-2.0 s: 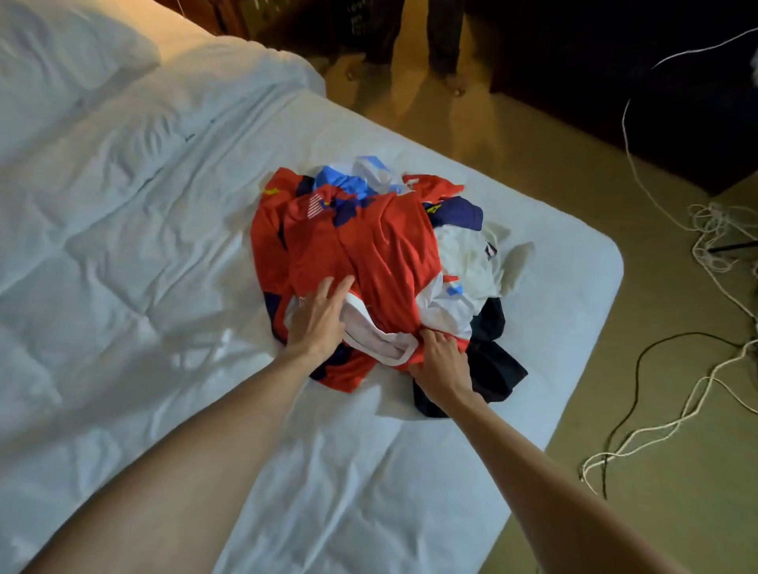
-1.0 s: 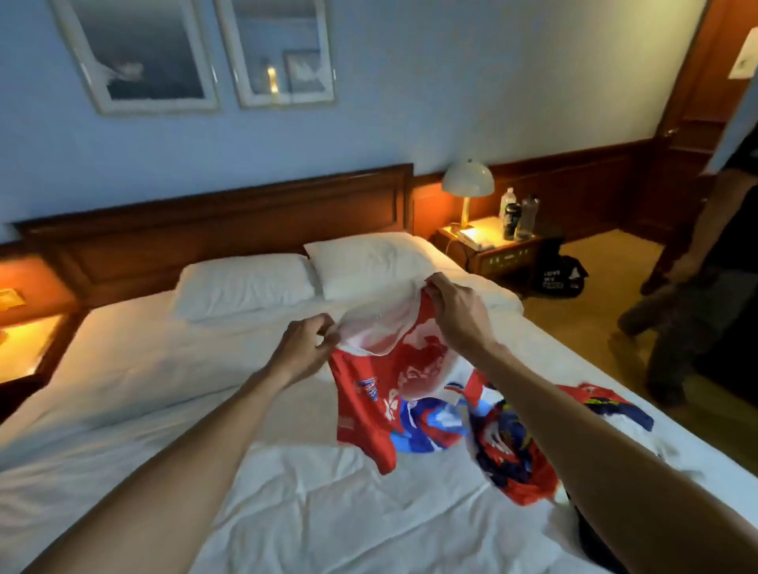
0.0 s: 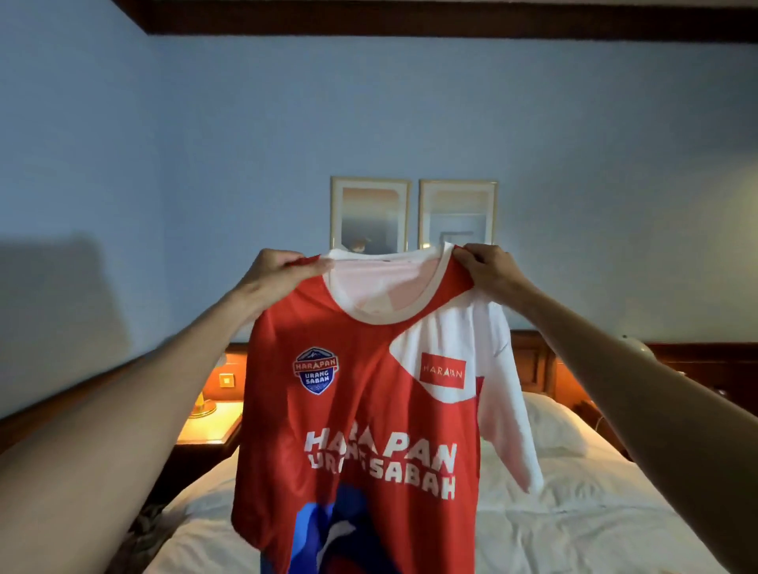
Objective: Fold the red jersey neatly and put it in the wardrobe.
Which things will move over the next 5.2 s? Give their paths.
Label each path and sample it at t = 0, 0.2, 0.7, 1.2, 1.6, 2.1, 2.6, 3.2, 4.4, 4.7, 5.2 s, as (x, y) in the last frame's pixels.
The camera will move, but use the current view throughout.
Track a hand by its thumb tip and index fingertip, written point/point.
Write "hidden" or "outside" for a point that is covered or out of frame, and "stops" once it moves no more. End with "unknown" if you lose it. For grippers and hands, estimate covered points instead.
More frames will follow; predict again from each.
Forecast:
red jersey with white and blue panels: (377, 420) (393, 422) (393, 430) (379, 449) (401, 440) (385, 441) (379, 482) (296, 507) outside outside outside
left hand: (334, 266)/(310, 279) (326, 276)/(325, 270) (326, 272)/(327, 272) (330, 283)/(321, 286) (320, 273)/(322, 276) (312, 270)/(306, 281) (307, 334)/(304, 343) (218, 384)/(218, 378) outside outside outside
right hand: (456, 246)/(453, 266) (473, 244)/(466, 260) (473, 262)/(472, 272) (475, 276)/(470, 281) (466, 269)/(466, 275) (477, 261)/(468, 267) (464, 304)/(462, 318) (374, 392)/(358, 382) outside outside outside

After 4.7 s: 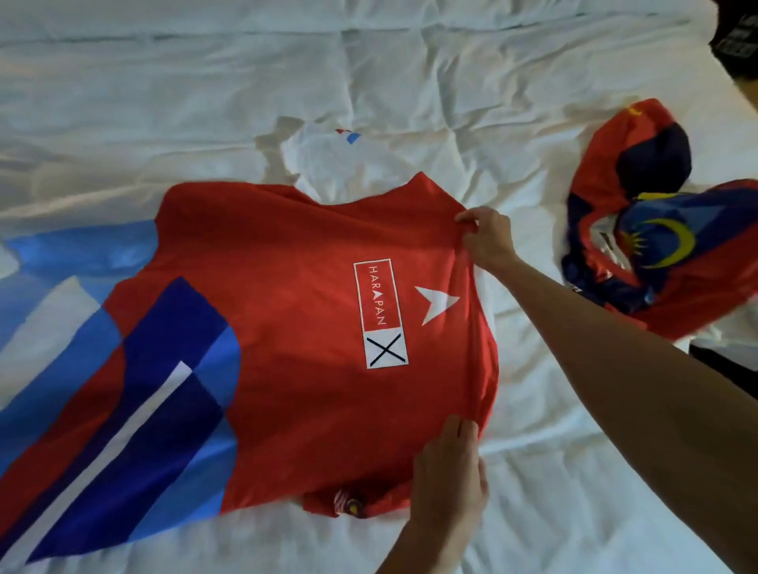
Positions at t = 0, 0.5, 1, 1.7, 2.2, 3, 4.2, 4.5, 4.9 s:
red jersey with white and blue panels: (267, 349) (257, 338) (267, 339) (290, 345) (273, 348) (279, 322) stops
left hand: (486, 508)/(479, 456) outside/(430, 522) outside (99, 524)/(40, 538) outside (163, 287)/(157, 258) (280, 256)/(268, 220) (278, 255)/(268, 219) (276, 250)/(267, 217)
right hand: (473, 236)/(459, 221) (457, 375)/(475, 375) (454, 440)/(476, 437) (228, 551)/(215, 486) (157, 537)/(131, 496) (208, 273)/(213, 241) (304, 239)/(306, 203) (396, 218)/(423, 188) (297, 239)/(305, 207)

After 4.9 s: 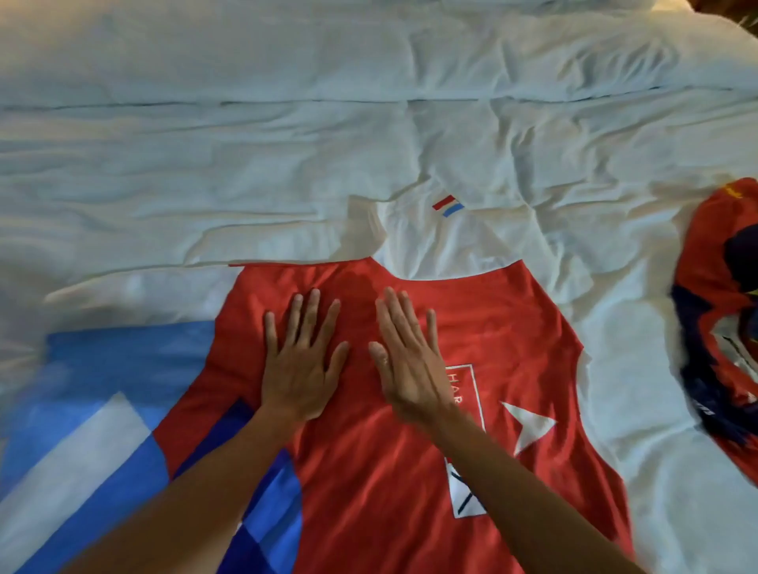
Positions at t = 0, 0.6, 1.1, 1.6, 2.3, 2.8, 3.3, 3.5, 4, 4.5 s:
red jersey with white and blue panels: (326, 420) (332, 414) (327, 412) (319, 447) (319, 447) (319, 447) (319, 447) (319, 446) (313, 413) (319, 400)
left hand: (341, 342)/(331, 302) (289, 266)/(278, 266) (124, 271)/(120, 272) (114, 366)/(85, 335) outside/(263, 557) outside outside outside outside (391, 570)/(394, 522)
right hand: (373, 339)/(381, 297) (342, 335)/(352, 297) (220, 383)/(234, 341) (262, 416)/(272, 373) (424, 568)/(441, 499) (580, 525)/(621, 493) outside outside (547, 492)/(541, 486) (566, 516)/(555, 465)

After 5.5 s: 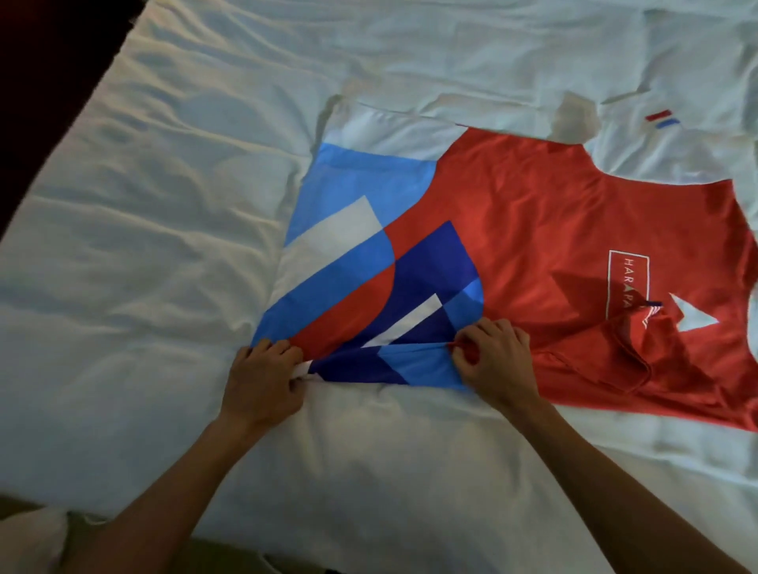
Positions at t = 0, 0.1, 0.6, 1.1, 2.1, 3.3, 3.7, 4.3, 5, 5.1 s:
red jersey with white and blue panels: (503, 272) (503, 275) (505, 269) (506, 266) (484, 261) (489, 261) (486, 258) (507, 261) (512, 262) (516, 260)
left hand: (298, 379)/(296, 374) (293, 364)/(291, 359) (279, 290)/(279, 292) (302, 271)/(272, 250) (556, 329)/(530, 323) (576, 287)/(574, 295) (599, 281)/(584, 283) (569, 345)/(589, 338) (563, 364)/(583, 347) (564, 364)/(586, 347)
right hand: (459, 349)/(460, 347) (448, 355)/(448, 346) (455, 327)/(451, 329) (518, 323)/(502, 304) (677, 321)/(701, 306) (670, 275)/(664, 270) (663, 267)/(658, 267) (688, 374)/(685, 361) (690, 391)/(683, 379) (703, 421)/(690, 400)

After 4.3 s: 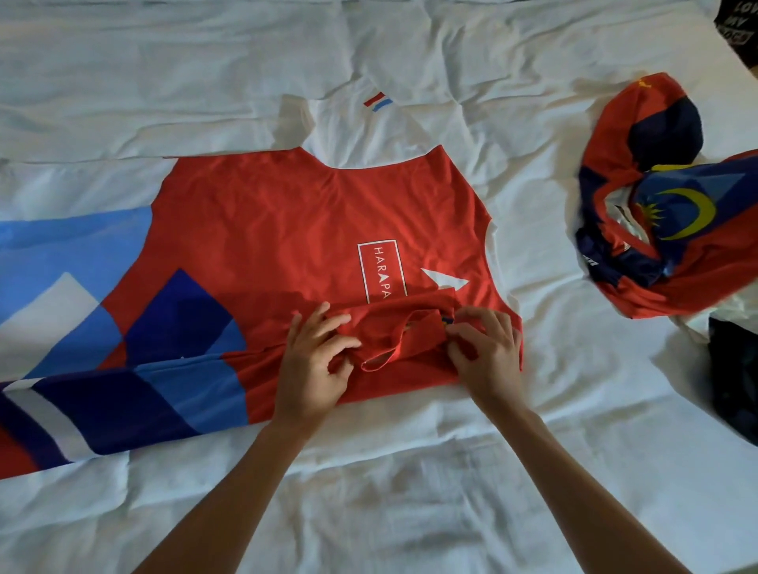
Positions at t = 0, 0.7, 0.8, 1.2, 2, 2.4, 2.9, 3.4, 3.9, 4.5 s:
red jersey with white and blue panels: (261, 290) (258, 292) (257, 290) (256, 288) (256, 288) (256, 288) (256, 288) (263, 289) (267, 316) (270, 319)
left hand: (343, 356)/(355, 344) (342, 379)/(361, 352) (341, 379)/(362, 351) (337, 369)/(317, 330) (164, 412)/(160, 371) (102, 391)/(83, 354) (245, 182)/(247, 171) (246, 180)/(237, 169) (258, 253)/(269, 234) (281, 270)/(287, 265)
right hand: (451, 343)/(446, 332) (452, 361)/(441, 352) (467, 387)/(451, 371) (382, 354)/(388, 317) (238, 412)/(247, 363) (223, 396)/(220, 361) (342, 147)/(324, 125) (354, 115)/(343, 117) (409, 267)/(398, 240) (402, 314)/(394, 284)

